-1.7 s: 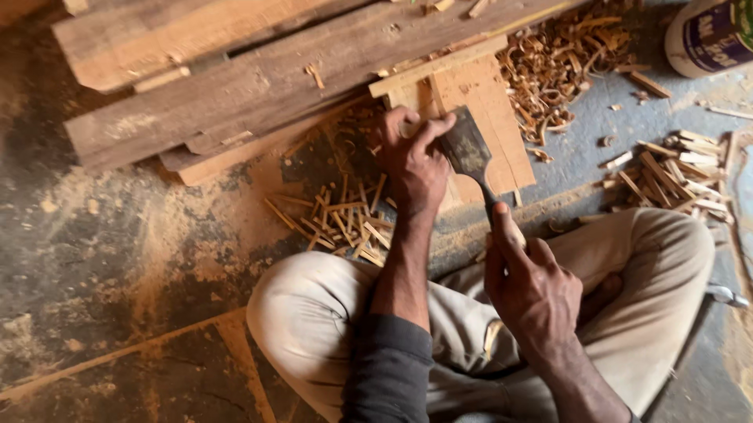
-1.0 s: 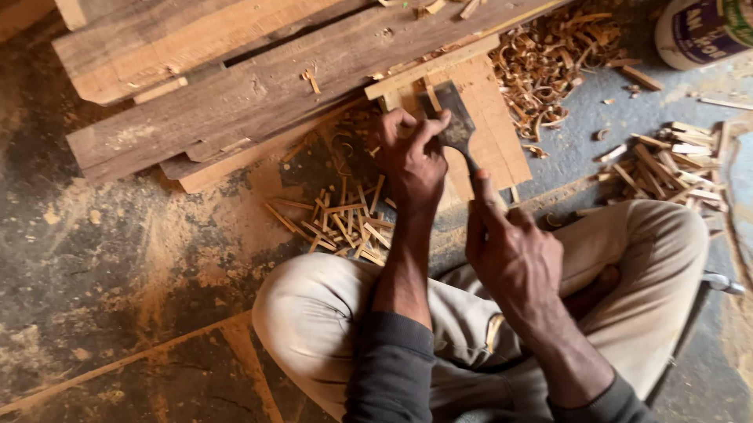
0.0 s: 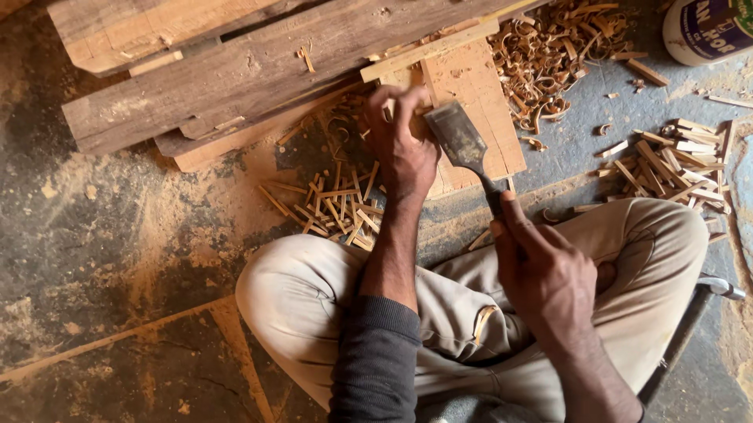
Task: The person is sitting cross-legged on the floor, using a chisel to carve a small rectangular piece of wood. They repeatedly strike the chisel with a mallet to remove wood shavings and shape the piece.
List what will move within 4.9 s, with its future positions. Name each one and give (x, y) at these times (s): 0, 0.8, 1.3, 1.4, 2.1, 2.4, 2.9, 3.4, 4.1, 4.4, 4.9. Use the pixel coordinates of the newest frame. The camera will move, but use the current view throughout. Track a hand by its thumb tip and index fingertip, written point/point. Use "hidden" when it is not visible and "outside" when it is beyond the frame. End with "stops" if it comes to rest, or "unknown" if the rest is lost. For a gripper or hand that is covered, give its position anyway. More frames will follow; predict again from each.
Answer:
wide wood chisel: (491, 192) (467, 142) (475, 168) (468, 152) (537, 164) (513, 177) (502, 186) (498, 188) (485, 179) (478, 165) (464, 137)
left hand: (438, 119)/(423, 93) (446, 118)/(441, 121) (443, 128)/(449, 116) (440, 125)/(448, 108) (426, 116)/(436, 106) (435, 115)/(429, 90) (432, 141)/(431, 94) (438, 141)/(435, 93) (433, 131)/(445, 114) (430, 136)/(444, 111) (441, 112)/(442, 99)
right hand: (496, 229)/(507, 192) (462, 179)/(475, 132) (468, 203)/(481, 159) (461, 192)/(472, 149) (540, 198)/(544, 169) (522, 219)/(542, 174) (519, 226)/(523, 189) (510, 234)/(516, 192) (488, 213)/(494, 171) (484, 206)/(491, 162) (465, 165)/(470, 130)

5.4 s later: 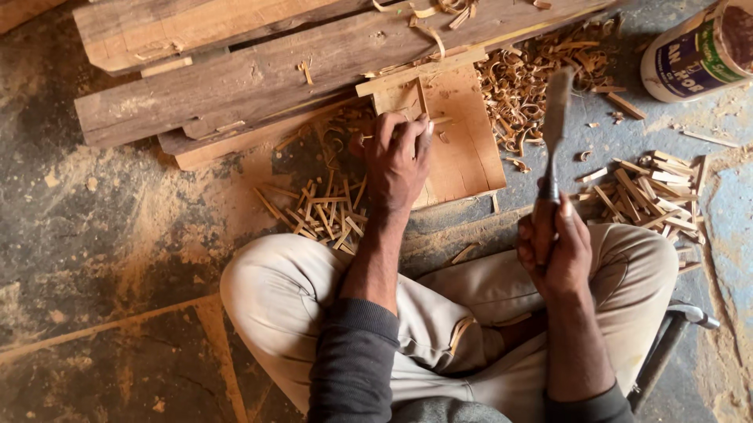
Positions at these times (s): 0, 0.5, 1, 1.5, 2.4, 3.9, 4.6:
wide wood chisel: (548, 179) (529, 174) (528, 177) (501, 199) (466, 199) (593, 164) (539, 153)
thin wooden strip: (422, 99) (418, 101) (419, 101) (421, 98) (430, 109) (420, 103) (376, 204)
left hand: (430, 125)/(418, 132) (425, 127)/(413, 138) (425, 126)/(414, 133) (428, 133)/(423, 103) (414, 165)/(436, 124) (431, 130)/(402, 91) (358, 151)/(323, 123)
right hand: (574, 201)/(542, 189) (553, 202)/(525, 181) (547, 205)/(527, 180) (511, 236)/(523, 202) (465, 232)/(477, 195) (605, 190)/(560, 177) (566, 182)/(515, 162)

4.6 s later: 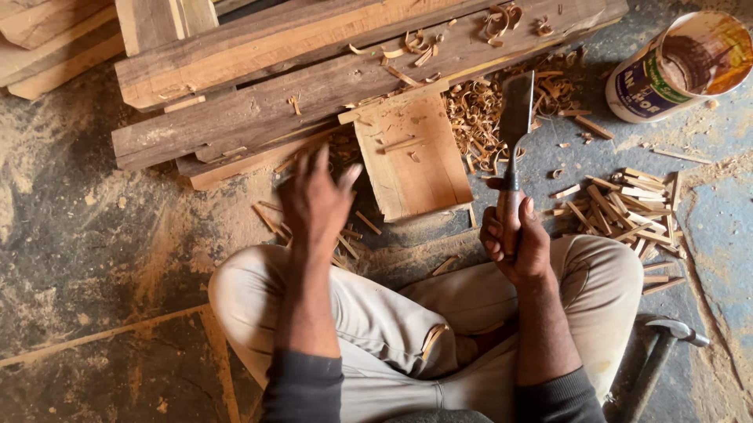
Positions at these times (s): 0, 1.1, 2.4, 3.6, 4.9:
wide wood chisel: (512, 173) (530, 175) (494, 174) (441, 189) (476, 187)
short wooden spacer stick: (400, 145) hidden (406, 146) (413, 153) (413, 153)
left hand: (351, 174)/(320, 150) (384, 116)/(372, 92) (401, 154)/(402, 141) (572, 219)/(581, 222) (389, 146)/(400, 144)
right hand: (535, 199)/(493, 183) (541, 201)/(508, 181) (486, 213)/(523, 172) (462, 206)/(459, 196) (469, 226)/(488, 190)

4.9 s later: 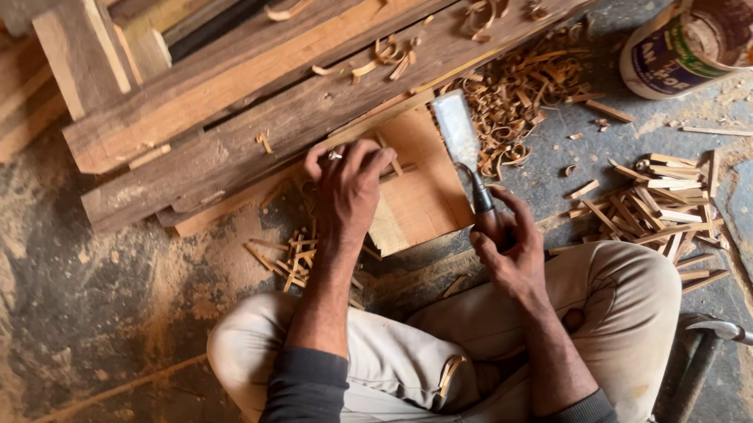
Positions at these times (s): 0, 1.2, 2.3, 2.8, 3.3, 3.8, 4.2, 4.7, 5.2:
wide wood chisel: (479, 190) (506, 207) (504, 242) (528, 251) (528, 250) (491, 243) (475, 237) (479, 238) (465, 237)
short wooden spacer stick: (401, 172) (407, 167) (412, 166) (407, 170) (411, 159) stops
thin wooden strip: (389, 154) (396, 137) stops
left hand: (378, 156)/(389, 154) (416, 170)/(401, 151) (416, 165)/(411, 147) (413, 164)/(408, 147) (411, 159)/(409, 148) (416, 169)/(404, 147) (407, 169)/(411, 152) (413, 177)/(403, 147) (415, 178)/(408, 149)
right hand: (476, 236)/(493, 192) (504, 255)/(525, 209) (515, 295)/(530, 247) (533, 306)/(555, 264) (530, 302)/(553, 261) (515, 292)/(522, 249) (494, 281)/(503, 241) (494, 284)/(505, 244) (482, 281)/(487, 239)

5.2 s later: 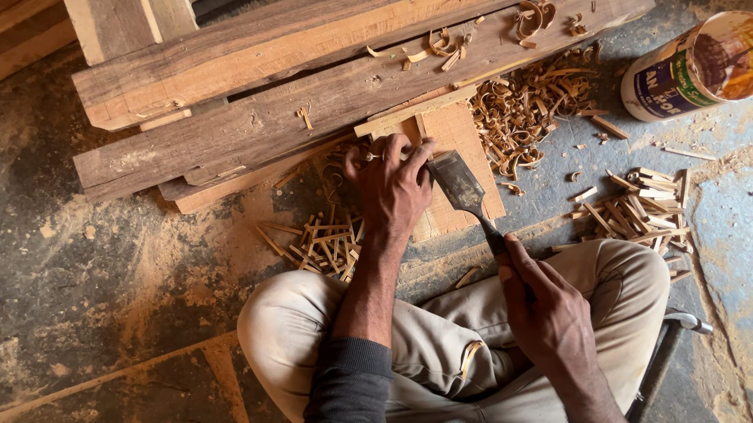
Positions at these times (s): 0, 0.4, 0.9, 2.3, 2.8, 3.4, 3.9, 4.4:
wide wood chisel: (489, 230) (481, 232) (478, 232) (505, 223) (493, 234) (487, 231) stops
left hand: (429, 173)/(429, 144) (432, 172)/(428, 147) (443, 170)/(437, 179) (431, 156)/(413, 146) (424, 170)/(417, 134) stops
right hand: (505, 272)/(510, 232) (485, 279)/(496, 236) (478, 276)/(487, 239) (513, 257)/(526, 233) (505, 270)/(516, 242) (499, 267)/(506, 234) stops

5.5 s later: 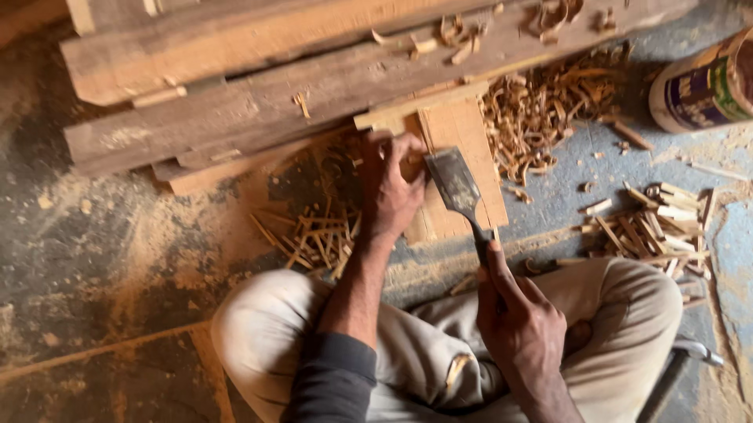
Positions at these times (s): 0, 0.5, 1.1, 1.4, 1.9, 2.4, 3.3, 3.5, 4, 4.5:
wide wood chisel: (479, 235) (477, 220) (472, 207) (465, 191) (544, 211) (527, 205) (528, 206) (527, 207) (514, 230) (484, 236)
left hand: (430, 164)/(415, 145) (436, 169)/(420, 146) (436, 166)/(418, 133) (443, 160)/(422, 149) (441, 152)/(429, 141) (433, 149)/(423, 150) (429, 149)/(417, 152) (433, 149)/(416, 145) (429, 163)/(416, 131) (421, 166)/(420, 128)
right hand: (480, 267)/(490, 236) (477, 250)/(486, 216) (476, 239)/(482, 205) (462, 217)/(476, 186) (555, 235)/(548, 208) (535, 229)/(535, 205) (534, 230)/(537, 208) (534, 233)/(538, 209) (521, 264)/(536, 234) (493, 277)/(498, 242)

